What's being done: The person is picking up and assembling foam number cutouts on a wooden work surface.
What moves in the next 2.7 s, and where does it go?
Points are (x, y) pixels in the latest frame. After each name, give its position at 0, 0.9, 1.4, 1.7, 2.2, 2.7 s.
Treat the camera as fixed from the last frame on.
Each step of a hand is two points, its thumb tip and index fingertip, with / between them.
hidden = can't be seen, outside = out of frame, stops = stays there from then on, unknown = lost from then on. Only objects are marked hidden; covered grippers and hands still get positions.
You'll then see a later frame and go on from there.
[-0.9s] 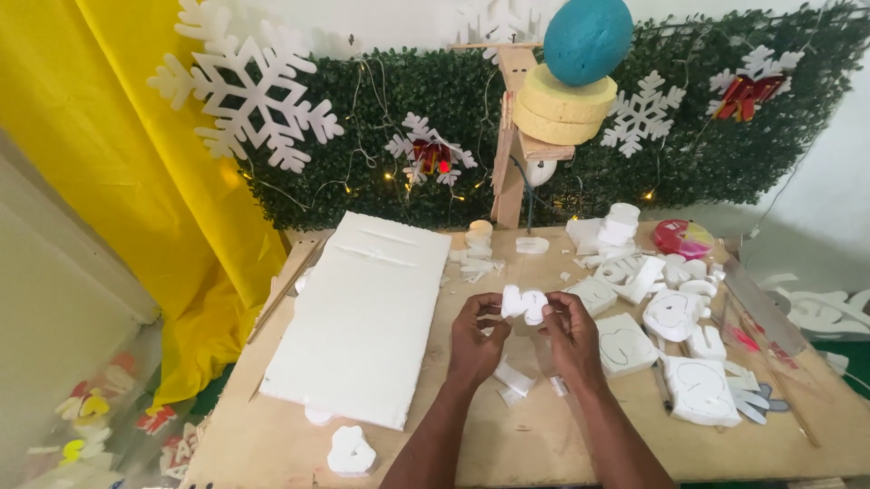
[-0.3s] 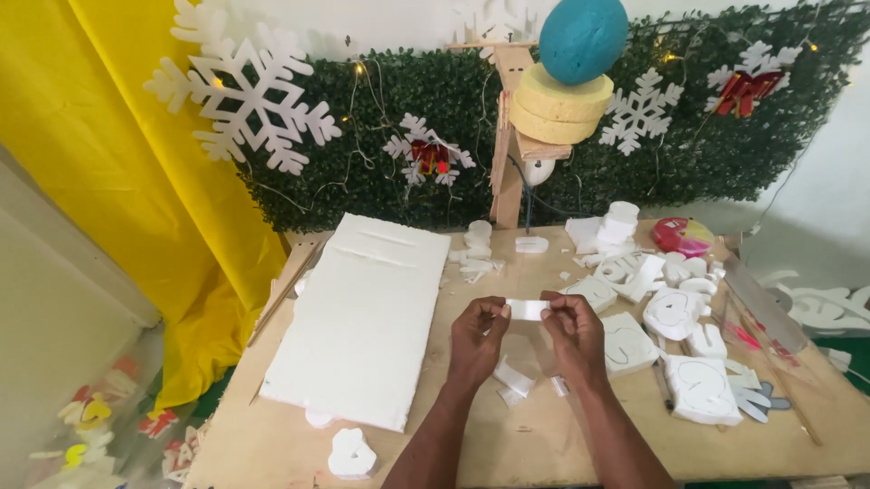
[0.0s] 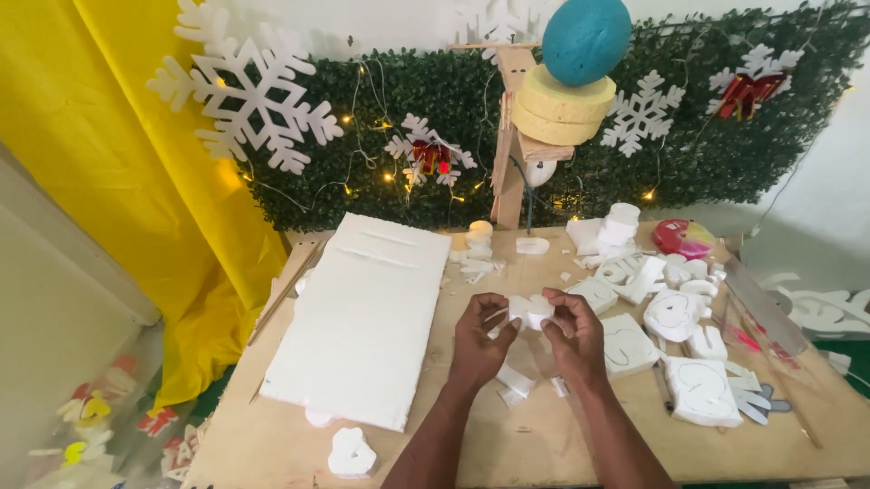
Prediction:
left hand: (518, 322)/(504, 305) (515, 328)/(506, 304) (504, 307)/(503, 297) (510, 310)/(508, 297) (514, 317)/(505, 306) (514, 317)/(504, 305)

